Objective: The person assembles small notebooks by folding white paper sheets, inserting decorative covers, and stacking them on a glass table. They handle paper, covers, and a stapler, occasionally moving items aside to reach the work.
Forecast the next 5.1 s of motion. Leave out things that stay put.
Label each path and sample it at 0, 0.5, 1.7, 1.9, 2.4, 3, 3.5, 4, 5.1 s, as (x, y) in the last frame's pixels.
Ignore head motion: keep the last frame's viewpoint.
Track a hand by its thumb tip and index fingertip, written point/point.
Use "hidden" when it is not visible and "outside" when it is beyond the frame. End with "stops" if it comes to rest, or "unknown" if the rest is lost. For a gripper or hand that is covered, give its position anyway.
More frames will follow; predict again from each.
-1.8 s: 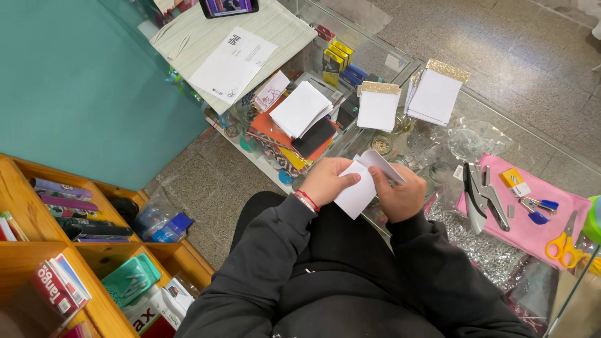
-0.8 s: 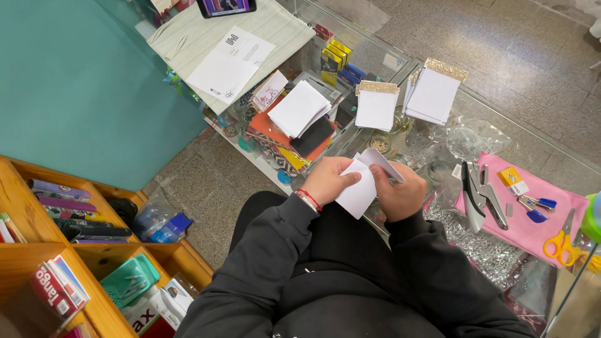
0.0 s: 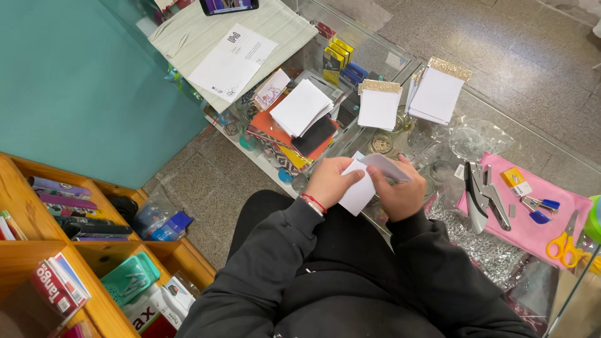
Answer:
thin bunch of white paper sheets: (386, 167) (413, 153) (410, 149) (407, 153) (366, 181) (360, 180) (360, 185) (362, 179) (366, 175)
few white paper sheets: (357, 189) (371, 188) (307, 100) (303, 106) hidden hidden hidden hidden hidden
left hand: (364, 172)/(364, 169) (370, 178)/(372, 171) (308, 99)/(302, 82) (360, 130)/(359, 131) (369, 154)/(368, 162) (368, 158)/(368, 170) (368, 164)/(365, 170) (369, 161)/(369, 163) (373, 165)/(373, 164)
right hand: (368, 166)/(375, 166) (389, 157)/(400, 160) (394, 150)/(399, 156) (393, 153)/(399, 154) (381, 171)/(374, 155) (368, 169)/(375, 156) (373, 166)/(376, 159) (368, 169)/(375, 159) (378, 164)/(383, 164)

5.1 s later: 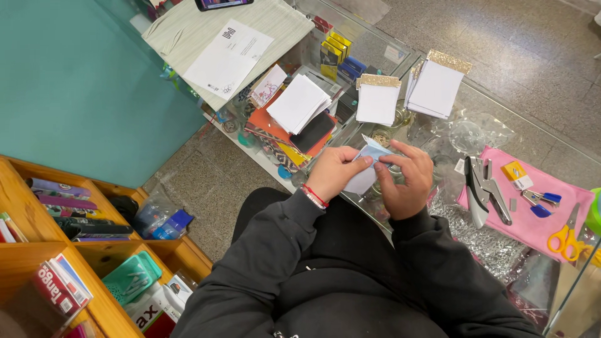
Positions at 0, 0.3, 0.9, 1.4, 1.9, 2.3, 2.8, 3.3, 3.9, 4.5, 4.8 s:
thin bunch of white paper sheets: (363, 172) (365, 170) (374, 161) (370, 162) (340, 157) (343, 159) (339, 160) (343, 155) (350, 143) (352, 121) (306, 92)
light blue decorative cover: (376, 150) (378, 150) (380, 157) (376, 158) (348, 137) (354, 143) (350, 143) (260, 78) (273, 78) (267, 86) (267, 86)
left hand: (370, 161)/(371, 160) (372, 161)/(372, 161) (375, 166)/(372, 168) (367, 162)/(365, 163) (342, 137)/(339, 129) (344, 134)/(341, 133) (342, 124)/(341, 122) (248, 82)/(243, 80) (288, 95)/(280, 81) (342, 144)/(347, 94) (314, 121)/(294, 69)
right hand: (376, 160)/(381, 160) (374, 159)/(381, 161) (375, 159)/(383, 164) (377, 163)/(382, 169) (372, 172)/(369, 167) (360, 183)/(353, 168) (356, 185)/(350, 173) (355, 184)/(351, 169) (357, 182)/(355, 159) (359, 180)/(359, 153) (358, 179)/(358, 154)

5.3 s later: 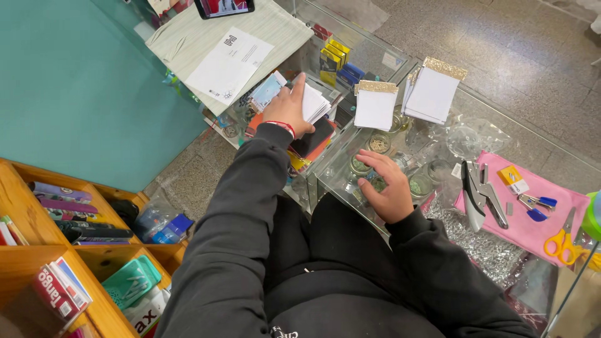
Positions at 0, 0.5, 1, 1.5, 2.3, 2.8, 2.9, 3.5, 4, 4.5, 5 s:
thick stack of white paper sheets: (308, 103) (311, 102) (305, 103) (303, 110) (303, 110) (311, 116) (312, 126) (323, 172) (384, 199) (424, 217) (426, 217)
left hand: (311, 128)/(300, 74) (314, 126)/(315, 91) (332, 123)/(325, 74) (369, 134)/(375, 111) (343, 117)/(329, 65) (317, 139)/(293, 92) (318, 149)/(294, 102) (323, 192)/(304, 142) (376, 226)/(364, 168) (419, 241)/(414, 195) (421, 245)/(411, 185)
right hand: (359, 179)/(357, 157) (361, 176)/(358, 158) (364, 173)/(361, 157) (372, 171)/(369, 156) (375, 169)/(371, 156) (354, 186)/(346, 175) (337, 198)/(329, 185) (320, 183)/(316, 182) (389, 218)/(395, 201) (426, 233)/(439, 204) (430, 242)/(467, 191)

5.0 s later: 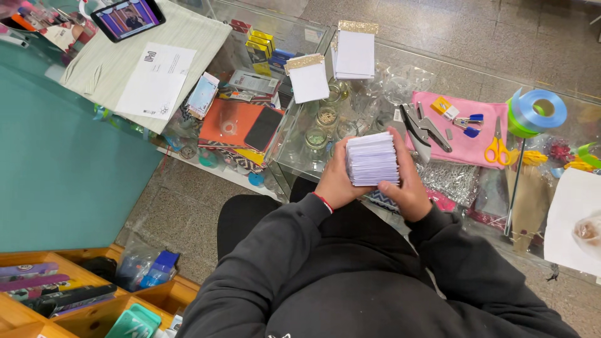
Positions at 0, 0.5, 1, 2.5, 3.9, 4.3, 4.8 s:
thick stack of white paper sheets: (372, 160) (366, 162) (366, 160) (365, 148) stops
metal plier stapler: (423, 131) (423, 131) (423, 131) (416, 173) (429, 175) stops
left hand: (378, 188)/(354, 138) (375, 191)/(354, 141) (373, 188)/(353, 141) (372, 169)/(351, 145) stops
right hand: (382, 181)/(401, 127) (352, 201)/(363, 137) (350, 186)/(359, 134) (419, 192)/(432, 161) (441, 149)/(468, 97) (445, 149)/(469, 110) (456, 135)/(482, 95)

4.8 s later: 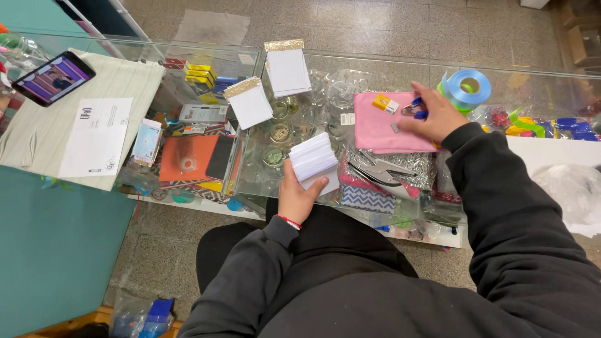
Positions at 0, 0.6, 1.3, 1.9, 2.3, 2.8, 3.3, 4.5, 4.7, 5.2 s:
thick stack of white paper sheets: (313, 160) (313, 159) (311, 159) (334, 129) (357, 126) (362, 124) (364, 124) (348, 117) (344, 118) (339, 118)
metal plier stapler: (379, 172) (379, 172) (379, 172) (371, 165) (393, 159) (426, 160) stops
pink cloth in plastic packet: (395, 121) (398, 121) (425, 110) stops
yellow-handled scissors: hidden (438, 137) (465, 136) stops
small yellow staple box: (385, 103) (384, 103) (418, 88) stops
blue staple remover: (415, 110) (411, 109) (442, 100) stops
small strip of staples: (394, 127) (393, 128) (419, 113) stops
blue ribbon roll: (468, 87) (485, 79) (498, 72) stops
green ribbon roll: (458, 102) (482, 99) (486, 94) (489, 90) stops
left hand: (327, 178)/(301, 159) (327, 178)/(301, 160) (323, 178)/(299, 159) (346, 134)/(318, 123) (364, 130)/(335, 110) (365, 127)/(328, 110) (356, 124)/(328, 111) (354, 120)/(332, 106) (352, 120)/(331, 106) (347, 120)/(331, 108)
right hand: (397, 127)/(412, 84) (431, 105)/(436, 84) (472, 99)/(472, 95) (366, 173)/(371, 140) (386, 172)/(392, 142) (385, 147)/(395, 119) (374, 132)/(381, 114) (346, 152)/(359, 101) (344, 155)/(358, 95) (352, 155)/(335, 93)

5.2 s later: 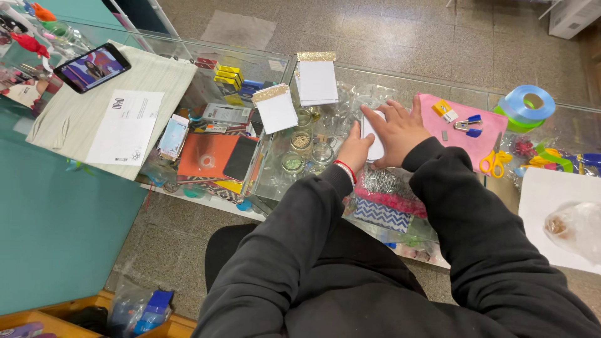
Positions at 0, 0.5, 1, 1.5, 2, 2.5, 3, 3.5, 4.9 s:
thick stack of white paper sheets: (375, 134) (341, 145) stops
small notepad with gold glitter top: (275, 109) (275, 109) (275, 109) (268, 112) (265, 111) (238, 105) (272, 146) (271, 144) (262, 140)
left hand: (372, 135)/(356, 120) (342, 121)/(331, 101) (274, 132)/(271, 121) (296, 125)/(266, 106) (280, 127)/(267, 118) (233, 116)/(235, 116) (250, 149)/(257, 148) (256, 153)/(260, 147) (242, 157)/(243, 155)
right hand: (374, 169)/(363, 107) (357, 164)/(345, 101) (300, 153)/(295, 140) (293, 158)/(289, 153) (293, 158)/(288, 152) (294, 158)/(288, 152) (282, 170)/(291, 124) (289, 160)/(296, 121) (333, 128)/(365, 117)

